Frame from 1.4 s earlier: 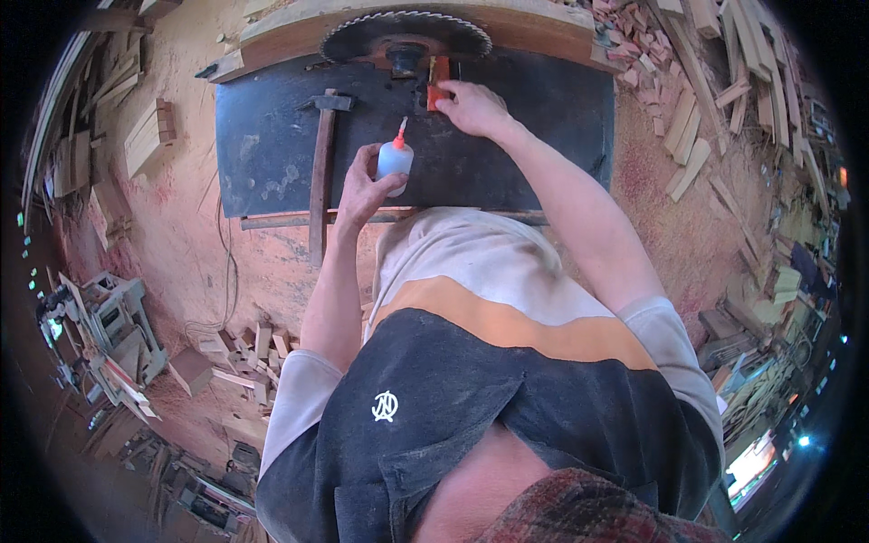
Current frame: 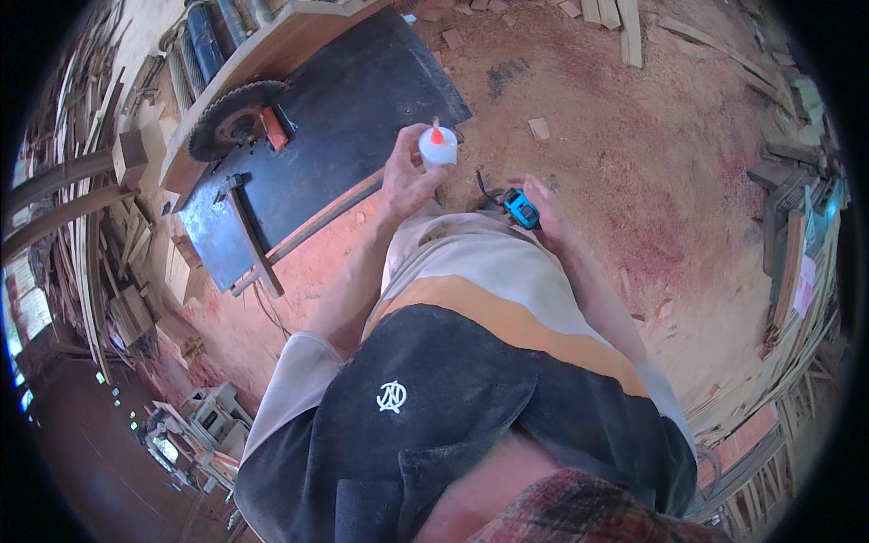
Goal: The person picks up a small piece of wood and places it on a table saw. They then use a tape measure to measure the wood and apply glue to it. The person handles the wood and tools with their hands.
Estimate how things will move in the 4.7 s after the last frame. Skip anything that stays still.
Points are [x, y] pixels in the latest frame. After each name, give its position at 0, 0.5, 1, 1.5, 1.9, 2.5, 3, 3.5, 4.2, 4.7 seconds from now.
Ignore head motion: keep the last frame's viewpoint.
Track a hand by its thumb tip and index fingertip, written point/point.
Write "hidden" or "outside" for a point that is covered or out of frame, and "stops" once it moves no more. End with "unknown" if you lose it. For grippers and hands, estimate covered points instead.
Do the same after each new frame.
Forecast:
white glue bottle with red nozzle: [437, 147] [349, 142] [349, 142] [349, 142] [349, 142] [349, 142] [349, 142] [387, 104] [687, 113] [747, 125]
hammer with wooden handle: [250, 231] [250, 231] [252, 215] [316, 257] [472, 191] [601, 219] [601, 243] stops
blue and black tape measure: [520, 209] [487, 223] [471, 229] [570, 272] [589, 291] [588, 276] [587, 263] [574, 246] [626, 263] hidden
left hand: [451, 167]/[428, 127] [359, 162]/[326, 140] [275, 255]/[260, 255] [354, 312]/[345, 307] [457, 240]/[453, 226] [585, 220]/[584, 204] [361, 175]/[317, 163] [387, 110]/[367, 89] [673, 123]/[676, 99] [738, 132]/[738, 111]
right hand: [529, 184]/[511, 183] [491, 198]/[476, 201] [473, 204]/[462, 212] [577, 249]/[567, 259] [595, 273]/[586, 283] [572, 313]/[560, 319] [595, 244]/[583, 250] [585, 228]/[573, 235] [643, 252]/[627, 254] [669, 257]/[658, 255]

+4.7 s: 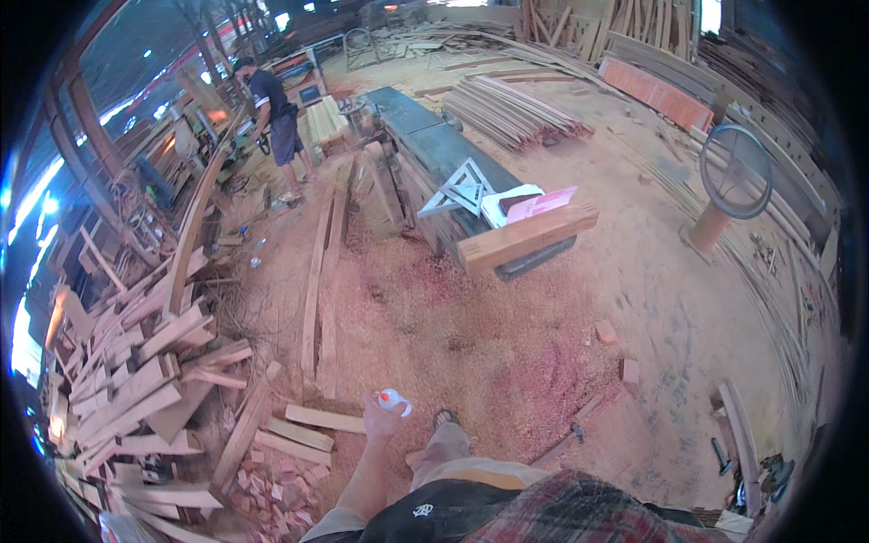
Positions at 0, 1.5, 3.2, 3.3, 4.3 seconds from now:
white glue bottle with red nozzle: [390, 399] [340, 125] hidden hidden hidden
blue and black tape measure: hidden [527, 226] [440, 229] [440, 231] [423, 406]
left hand: [404, 406]/[378, 394] [345, 127]/[332, 125] [424, 229]/[449, 220] [426, 237]/[450, 231] [415, 402]/[435, 419]
right hand: [561, 449]/[560, 458] [513, 220]/[538, 222] [447, 220]/[460, 229] [445, 225]/[461, 234] [406, 412]/[421, 427]

